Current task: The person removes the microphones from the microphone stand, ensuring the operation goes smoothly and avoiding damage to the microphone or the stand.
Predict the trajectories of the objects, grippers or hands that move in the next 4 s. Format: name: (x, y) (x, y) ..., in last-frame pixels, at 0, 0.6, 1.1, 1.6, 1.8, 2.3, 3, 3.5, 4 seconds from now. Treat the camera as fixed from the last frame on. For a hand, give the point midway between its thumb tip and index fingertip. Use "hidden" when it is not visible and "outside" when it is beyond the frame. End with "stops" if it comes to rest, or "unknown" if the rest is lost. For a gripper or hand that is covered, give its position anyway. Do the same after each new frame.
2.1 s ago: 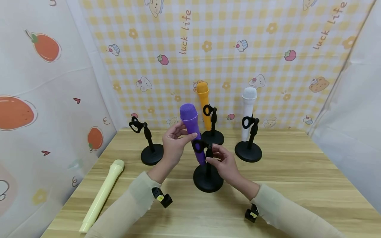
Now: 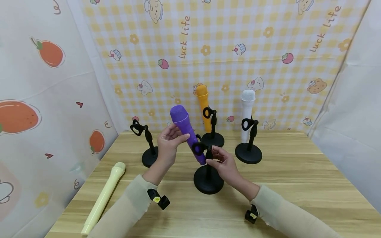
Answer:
purple toy microphone: (190, 136) (188, 135) (181, 136) (178, 139) (177, 141) (175, 147) (171, 156) (168, 161) (163, 169)
left hand: (183, 129) (180, 129) (173, 127) (171, 128) (170, 128) (169, 132) (166, 140) (163, 145) (159, 152)

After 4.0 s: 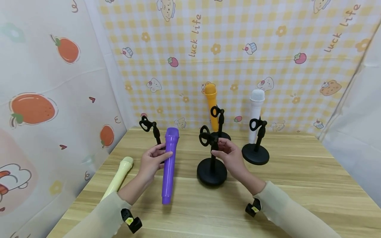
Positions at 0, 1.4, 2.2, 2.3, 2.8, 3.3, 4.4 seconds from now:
purple toy microphone: (170, 165) (151, 185) (144, 191) (144, 192) (142, 195) stops
black microphone stand: (213, 159) (199, 139) (194, 134) (193, 133) (192, 131) (189, 130) (187, 133)
left hand: (166, 149) (151, 167) (146, 176) (145, 176) (144, 179) stops
right hand: (212, 147) (197, 126) (191, 120) (191, 120) (188, 117) (185, 118) (183, 121)

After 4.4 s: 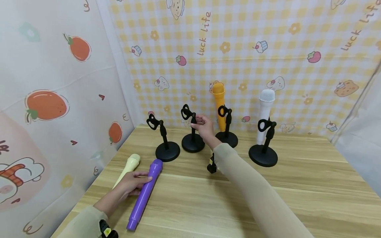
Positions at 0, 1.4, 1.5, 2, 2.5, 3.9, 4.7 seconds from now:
purple toy microphone: (145, 193) (144, 193) (145, 193) (146, 193) (157, 196) (152, 194) (151, 194)

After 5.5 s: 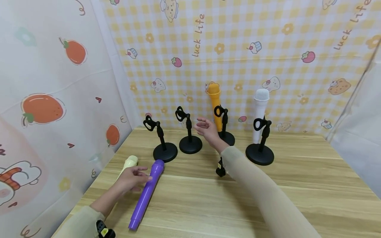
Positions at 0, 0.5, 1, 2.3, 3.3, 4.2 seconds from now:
left hand: (146, 174) (150, 163) (163, 154) (204, 116) (211, 99) (213, 99)
right hand: (194, 123) (199, 124) (207, 123) (226, 117) stops

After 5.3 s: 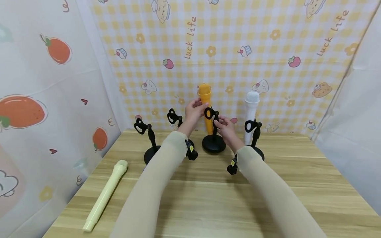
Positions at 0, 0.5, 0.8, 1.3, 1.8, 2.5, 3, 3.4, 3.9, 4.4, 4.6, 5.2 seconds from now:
orange toy microphone: (207, 109) (207, 110) (208, 111) (208, 115) (210, 120) (212, 128) (212, 132) (211, 134) stops
black microphone stand: (215, 132) (215, 135) (215, 136) (217, 142) (218, 148) (220, 156) (220, 161) stops
left hand: (203, 99) (203, 100) (204, 102) (205, 104) (207, 110) (209, 118) (209, 123) (209, 125) stops
right hand: (214, 117) (214, 120) (214, 122) (216, 126) (219, 133) (220, 142) (220, 147) (220, 149) stops

